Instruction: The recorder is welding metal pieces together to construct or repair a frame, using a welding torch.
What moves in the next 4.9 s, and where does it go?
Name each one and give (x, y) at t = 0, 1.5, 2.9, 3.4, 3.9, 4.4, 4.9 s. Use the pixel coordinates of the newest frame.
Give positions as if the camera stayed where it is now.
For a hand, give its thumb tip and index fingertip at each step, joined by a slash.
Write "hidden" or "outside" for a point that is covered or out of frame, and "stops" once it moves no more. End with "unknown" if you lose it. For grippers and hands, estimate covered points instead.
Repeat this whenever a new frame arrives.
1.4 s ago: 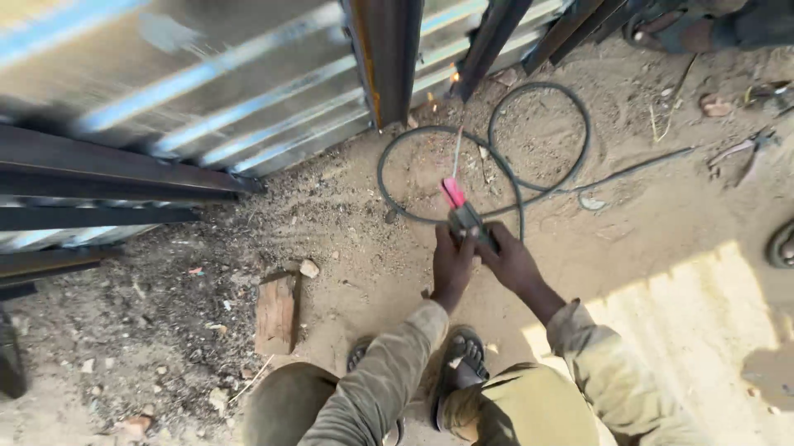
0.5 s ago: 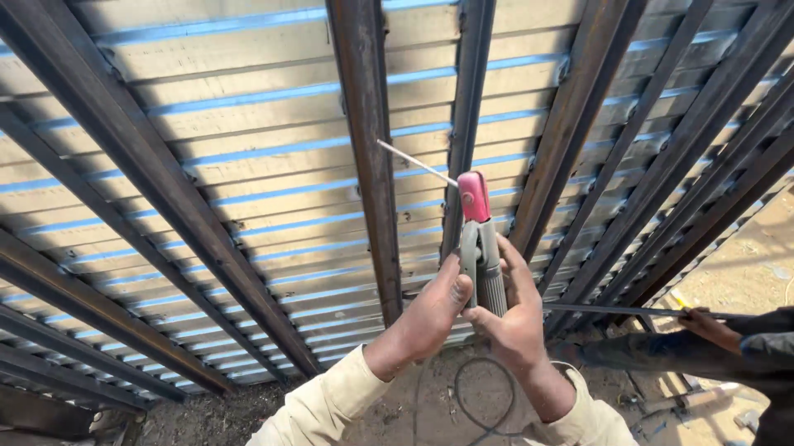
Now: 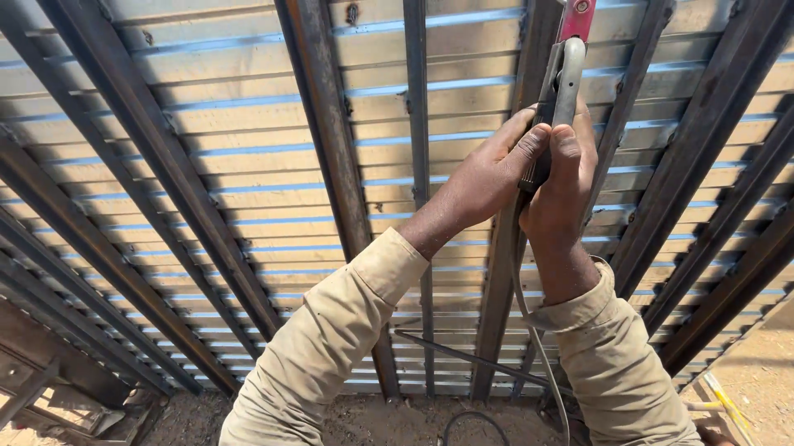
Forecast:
welding electrode holder with red tip: (561, 87) (520, 77) (515, 80) (513, 82) (511, 83) (509, 87) (524, 187)
left hand: (542, 136)/(535, 111) (516, 101)/(521, 104) (512, 103)/(511, 111) (511, 105)/(510, 113) (509, 106)/(509, 115) (506, 109)/(509, 121) (530, 208)/(519, 204)
right hand: (571, 134)/(559, 89) (511, 107)/(528, 85) (506, 112)/(524, 85) (505, 113)/(523, 87) (503, 115)/(520, 89) (501, 119)/(518, 92) (518, 212)/(534, 185)

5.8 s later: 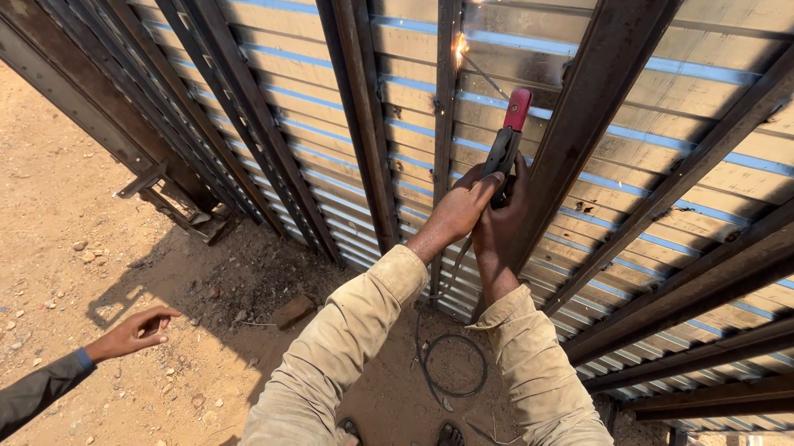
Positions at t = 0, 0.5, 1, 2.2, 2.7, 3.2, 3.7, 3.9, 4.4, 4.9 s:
welding electrode holder with red tip: (507, 146) (506, 150) (504, 147) (503, 148) (503, 151) (486, 251) (481, 246) (480, 247) (488, 243) (488, 240)
left hand: (489, 193)/(500, 172) (484, 199)/(499, 173) (490, 186)/(495, 170) (492, 177)/(493, 171) (490, 181)/(493, 175) (483, 283)/(485, 266) (467, 271)/(479, 259) (463, 270)/(475, 257) (471, 268)/(478, 251) (470, 265)/(475, 249)
right hand: (479, 176)/(516, 153) (480, 178)/(515, 154) (474, 177)/(513, 154) (477, 177)/(512, 154) (475, 181)/(512, 158) (467, 273)/(501, 252) (457, 267)/(494, 249) (449, 268)/(495, 246) (462, 267)/(503, 239) (462, 265)/(500, 236)

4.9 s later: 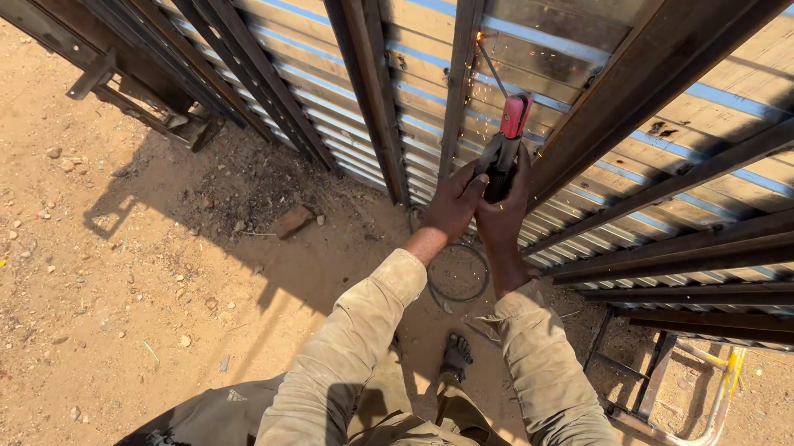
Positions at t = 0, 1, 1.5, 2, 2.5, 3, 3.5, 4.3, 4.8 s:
welding electrode holder with red tip: (505, 147) (505, 149) (507, 149) (505, 147) (506, 152) (497, 195) stops
left hand: (483, 176)/(489, 158) (485, 178)/(492, 161) (486, 177)/(494, 163) (485, 175)/(491, 162) (483, 184)/(490, 169) (478, 217)/(482, 199) stops
right hand: (474, 176)/(520, 142) (473, 179)/(522, 145) (472, 179)/(521, 144) (473, 178)/(521, 143) (473, 185)/(520, 153) (469, 216)/(507, 189) stops

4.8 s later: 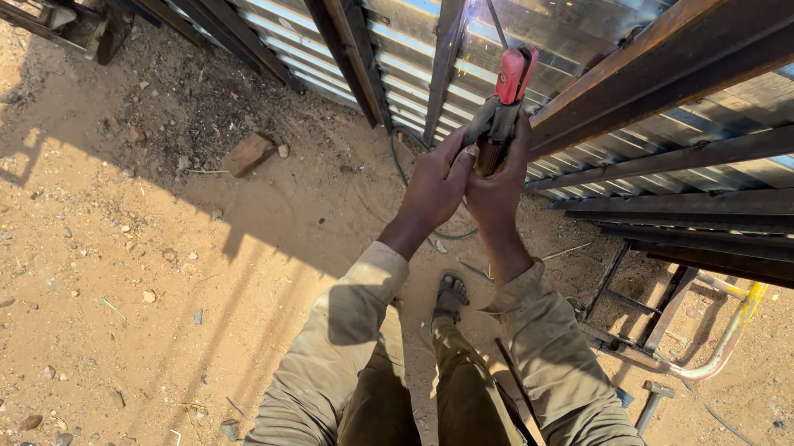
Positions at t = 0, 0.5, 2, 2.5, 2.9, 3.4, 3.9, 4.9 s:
welding electrode holder with red tip: (501, 113) (500, 112) (465, 134) (462, 133) (465, 126) stops
left hand: (472, 148)/(475, 123) (470, 147)/(475, 123) (448, 163)/(451, 143) (444, 161)/(448, 143) (447, 152)/(451, 135) stops
right hand: (461, 149)/(519, 107) (462, 148)/(518, 107) (435, 158)/(478, 128) (438, 157)/(476, 135) (441, 150)/(478, 124) stops

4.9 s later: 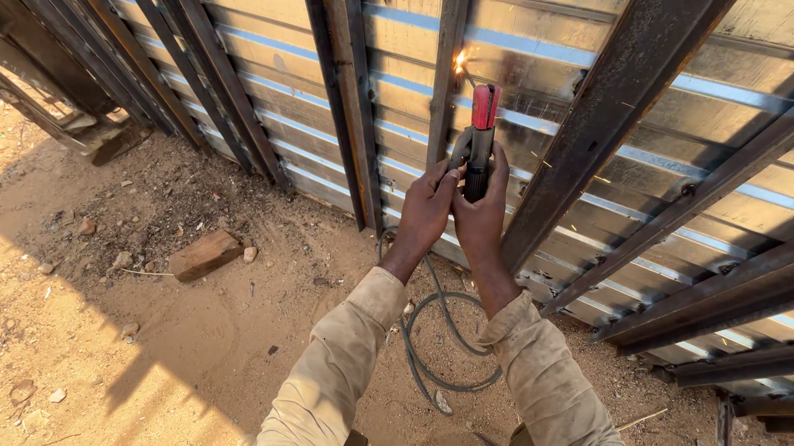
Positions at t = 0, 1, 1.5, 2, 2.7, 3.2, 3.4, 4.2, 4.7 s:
welding electrode holder with red tip: (478, 141) (481, 144) (470, 183) (460, 188) (456, 193) stops
left hand: (454, 171)/(462, 159) (457, 171)/(463, 162) (454, 205)/(460, 194) (444, 211)/(450, 207) (440, 211)/(442, 204) (439, 212)/(442, 205) stops
right hand: (448, 177)/(494, 142) (450, 179)/(497, 142) (446, 208)/(489, 179) (438, 214)/(472, 188) (434, 216)/(464, 192) (433, 218)/(463, 193) stops

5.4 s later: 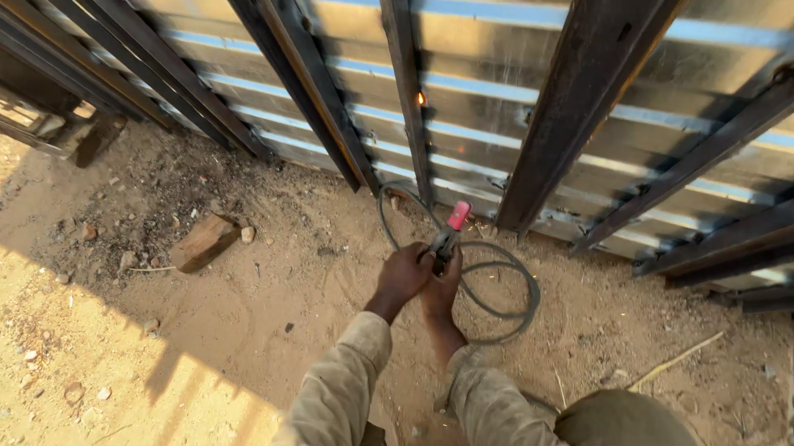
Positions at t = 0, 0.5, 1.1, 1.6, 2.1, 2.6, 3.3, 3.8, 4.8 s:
welding electrode holder with red tip: (447, 238) (448, 236) (452, 236) (451, 237) (453, 237) (453, 236) (451, 237) (456, 254) (452, 249)
left hand: (432, 250)/(430, 248) (436, 258)/(433, 254) (436, 258)/(434, 253) (437, 257)/(435, 251) (437, 257)/(436, 250) (436, 256)/(434, 246) (436, 256)/(433, 248) (444, 274)/(438, 265) (443, 282)/(429, 259)
right hand: (426, 248)/(452, 229) (425, 258)/(455, 236) (426, 259)/(459, 238) (428, 260)/(460, 241) (428, 260)/(461, 240) (430, 257)/(460, 238) (427, 259)/(458, 239) (437, 270)/(447, 256) (433, 266)/(440, 255)

